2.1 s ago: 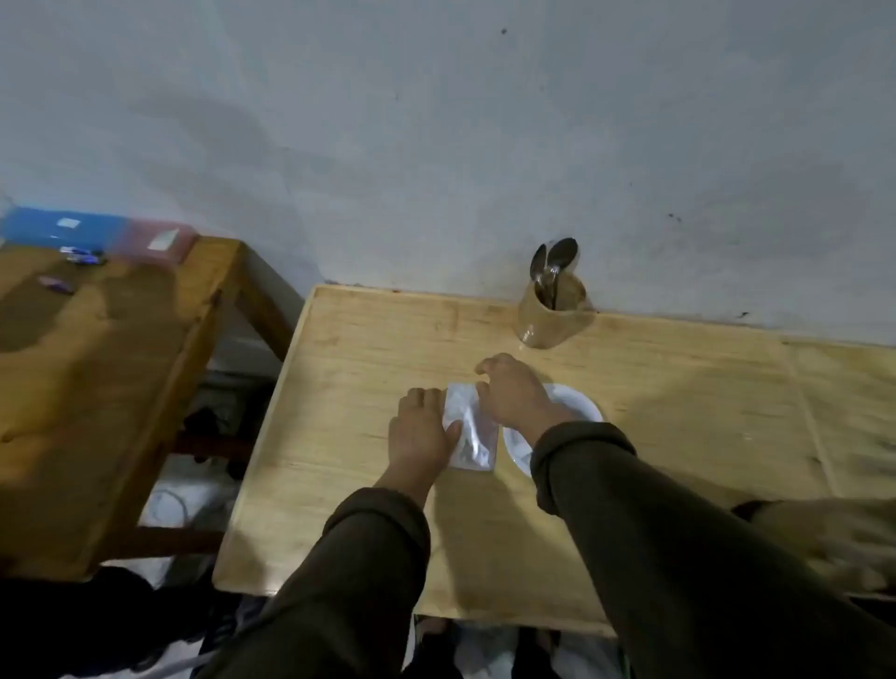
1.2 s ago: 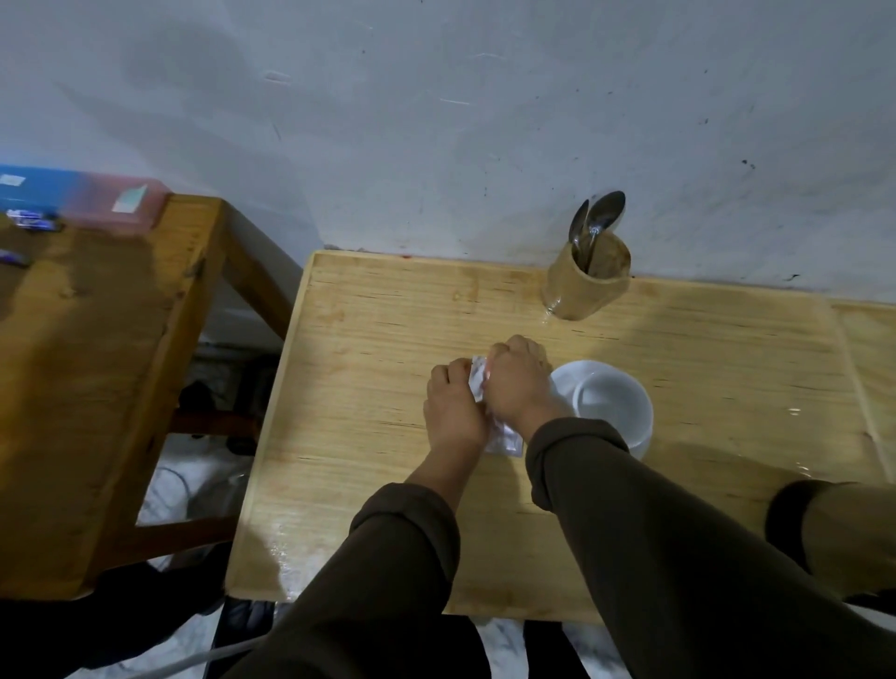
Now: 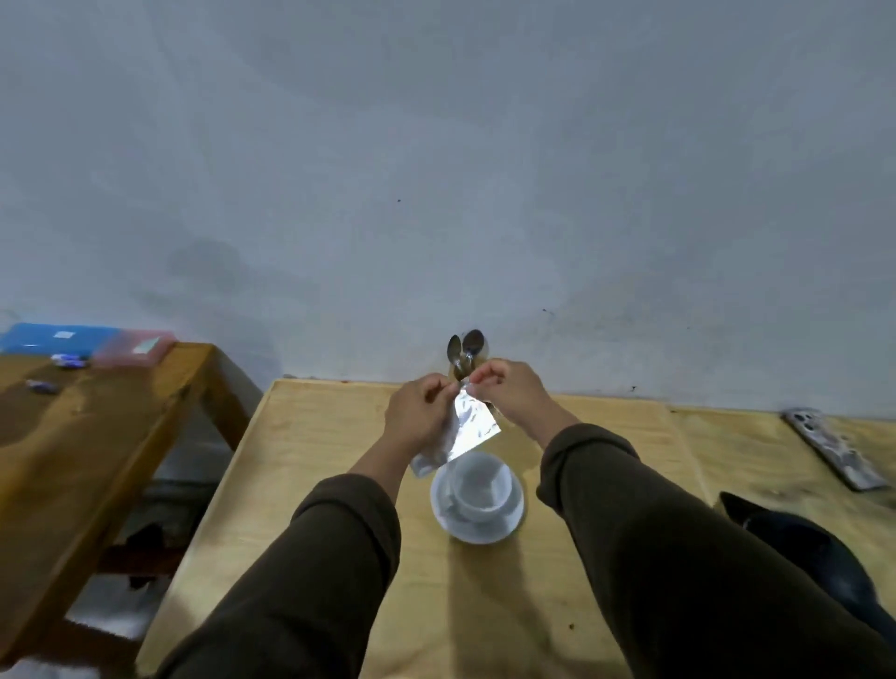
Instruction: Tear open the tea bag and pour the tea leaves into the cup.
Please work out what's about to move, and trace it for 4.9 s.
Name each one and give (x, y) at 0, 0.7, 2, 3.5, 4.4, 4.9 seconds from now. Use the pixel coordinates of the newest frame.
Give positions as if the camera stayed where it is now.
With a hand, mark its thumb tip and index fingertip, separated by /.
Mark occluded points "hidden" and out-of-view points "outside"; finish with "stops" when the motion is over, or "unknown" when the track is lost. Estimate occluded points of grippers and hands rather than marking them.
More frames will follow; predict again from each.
silver foil tea packet: (459, 428) (497, 420) (461, 453) (478, 470) (486, 447) (482, 452)
left hand: (454, 384)/(459, 396) (482, 370)/(490, 378) (461, 401)/(471, 407) (468, 444)/(459, 457) (464, 422)/(469, 439) (474, 428)/(481, 442)
right hand: (465, 394)/(468, 387) (495, 376)/(498, 373) (496, 448)/(499, 448) (500, 469)/(489, 467) (495, 460)/(503, 470) (488, 459)/(507, 468)

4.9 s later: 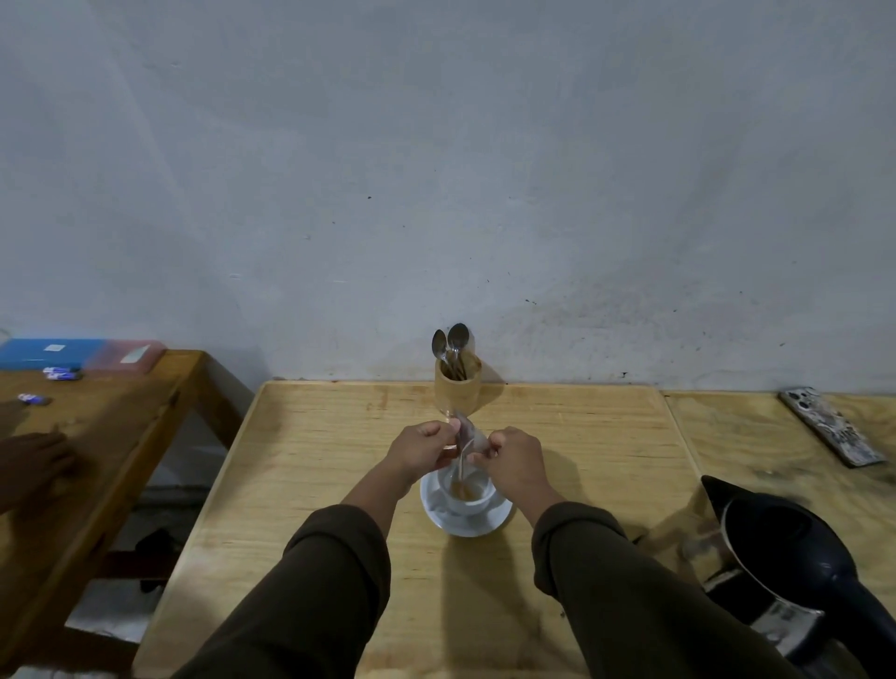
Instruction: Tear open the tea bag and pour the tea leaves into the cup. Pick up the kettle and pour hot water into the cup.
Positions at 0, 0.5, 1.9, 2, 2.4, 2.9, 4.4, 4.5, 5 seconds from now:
silver foil tea packet: (465, 445) (474, 445) (421, 428) (408, 429) (379, 477) (377, 482) stops
steel kettle with black handle: (767, 577) (767, 577) (767, 577) (767, 577) (767, 577) (767, 577) (703, 548) (701, 547) (657, 533)
left hand: (457, 422)/(465, 436) (462, 422)/(468, 424) (381, 440)/(400, 434) (368, 448)/(385, 442) (360, 486)/(363, 480) (367, 503)/(370, 497) outside/(534, 657) outside/(532, 658) (488, 612)/(473, 597)
right hand: (472, 453)/(490, 461) (492, 451)/(493, 458) (444, 425)/(434, 427) (432, 442)/(420, 432) (391, 472)/(398, 474) (387, 487)/(393, 481) outside/(874, 665) outside/(860, 654) (810, 619)/(807, 601)

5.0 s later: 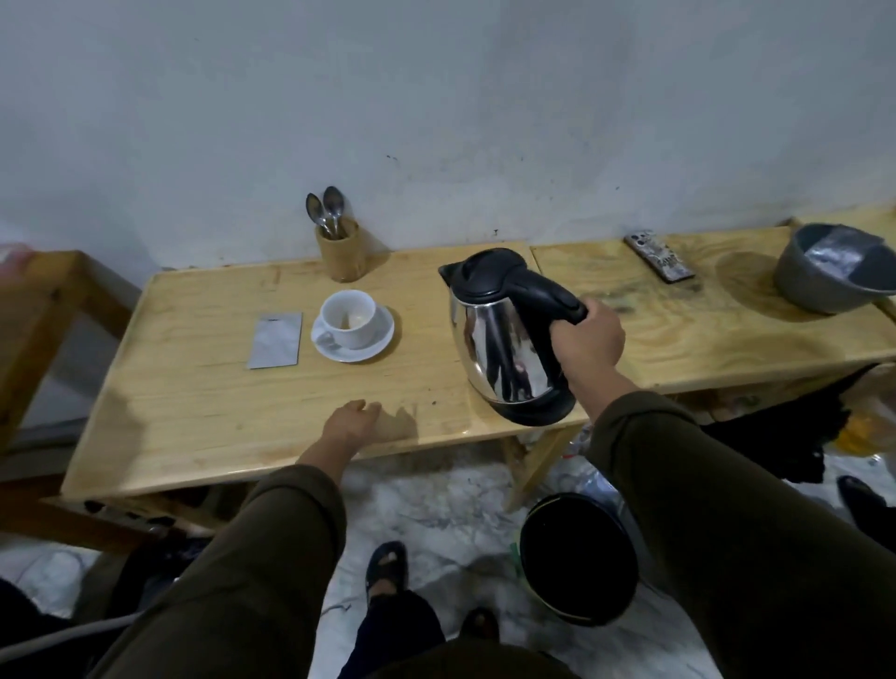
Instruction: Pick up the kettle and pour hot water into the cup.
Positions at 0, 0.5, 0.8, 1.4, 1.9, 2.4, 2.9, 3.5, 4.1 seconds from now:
steel kettle with black handle: (504, 333) (443, 311) (439, 309) (441, 312) (441, 311) (437, 310) (439, 309) (439, 310) (457, 304)
left hand: (368, 402)/(361, 403) (315, 331)/(320, 356) (317, 323)/(324, 348) (329, 329)/(327, 349) (329, 329)/(326, 347) (327, 329)/(323, 346) (328, 327)/(326, 344) (327, 327)/(325, 342) (321, 330)/(331, 361)
right hand: (564, 328)/(561, 316) (476, 276)/(470, 266) (455, 262)/(452, 255) (439, 253)/(437, 247) (439, 251)/(439, 245) (434, 250)/(436, 242) (437, 249)/(439, 241) (441, 252)/(440, 247) (498, 272)/(493, 262)

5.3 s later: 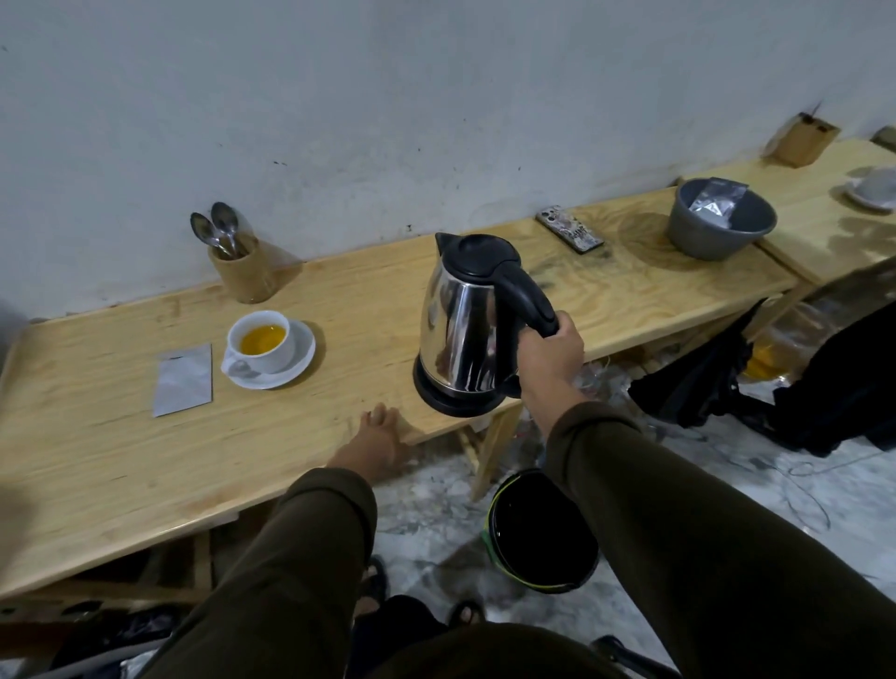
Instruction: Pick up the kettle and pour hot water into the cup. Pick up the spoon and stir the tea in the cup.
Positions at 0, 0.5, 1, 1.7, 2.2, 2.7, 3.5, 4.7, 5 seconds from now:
metal spoon: (217, 245) (217, 245) (217, 245) (217, 245) (217, 245) (217, 245) (217, 246) (245, 272) (272, 321)
left hand: (410, 447)/(392, 408) (402, 446)/(393, 407) (405, 443)/(395, 407) (358, 414)/(333, 407) (235, 400)/(220, 405) (236, 367)/(233, 363) (246, 378)/(227, 367) (240, 363)/(225, 367) (223, 353)/(223, 366)
right hand: (529, 336)/(525, 322) (520, 341)/(518, 330) (518, 353)/(522, 348) (404, 308)/(418, 270) (289, 336)/(290, 318) (258, 277)/(263, 267) (223, 247)/(236, 239) (243, 270)/(247, 276) (270, 311)/(280, 318)

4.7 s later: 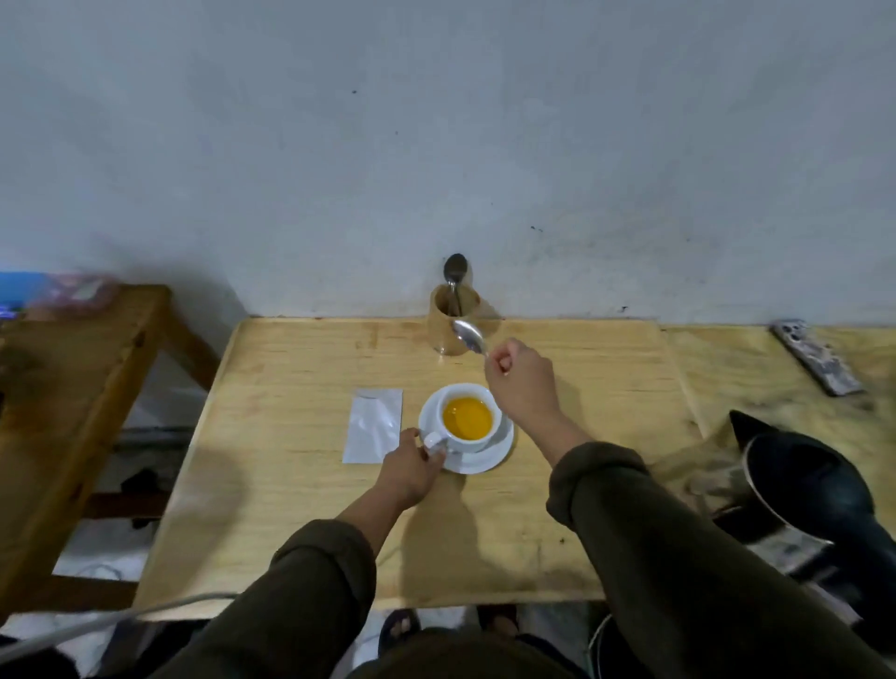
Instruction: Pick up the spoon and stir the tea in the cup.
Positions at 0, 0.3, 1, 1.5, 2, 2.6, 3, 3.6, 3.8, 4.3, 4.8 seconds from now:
metal spoon: (489, 356) (498, 414) (484, 428) (491, 406) (481, 416) (475, 404) (478, 402) (478, 400) (472, 415) (471, 413) (470, 408)
left hand: (447, 443)/(420, 431) (435, 429)/(419, 430) stops
right hand: (491, 355)/(489, 360) (504, 407)/(505, 412) (496, 423)/(487, 426) (504, 388)/(493, 389) (493, 395)/(484, 399) (481, 389)/(469, 393) (483, 385)/(471, 389) (482, 386)/(471, 389) (477, 388)/(467, 398) stops

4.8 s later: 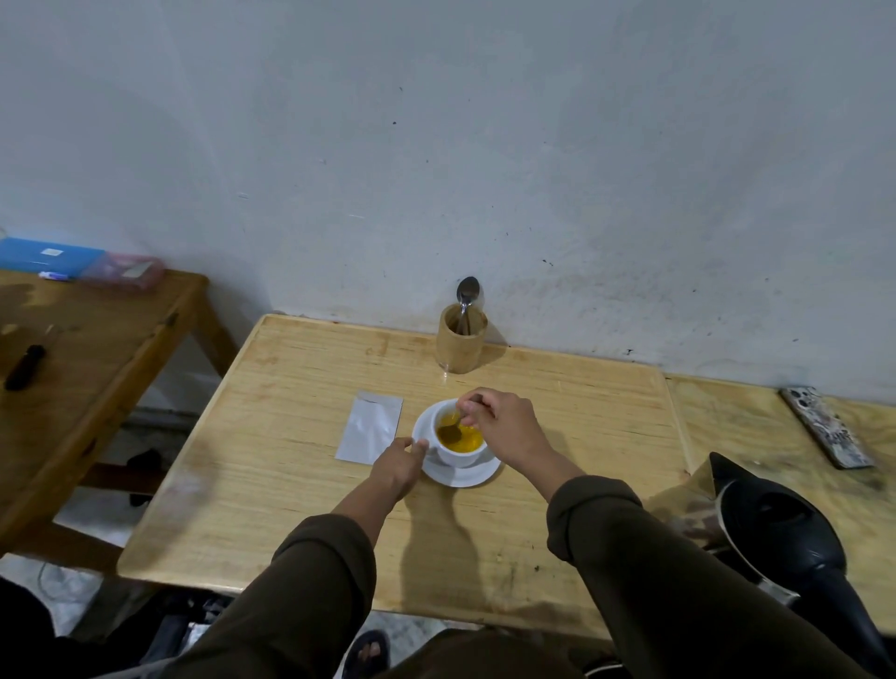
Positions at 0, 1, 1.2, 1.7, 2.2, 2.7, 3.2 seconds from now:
metal spoon: (461, 419) (459, 417) (471, 426) (470, 428) (466, 426) (490, 456) (516, 484)
left hand: (424, 436)/(412, 439) (424, 438)/(412, 439) (425, 437)/(413, 439) (424, 436)/(412, 438) (424, 437)/(413, 440) (426, 437)/(419, 445) (434, 477)/(422, 446)
right hand: (468, 401)/(459, 408) (468, 407)/(456, 410) (474, 402)/(464, 413) (475, 402)/(465, 413) (460, 415)/(455, 414) (495, 447)/(495, 466) (517, 536)/(522, 525)

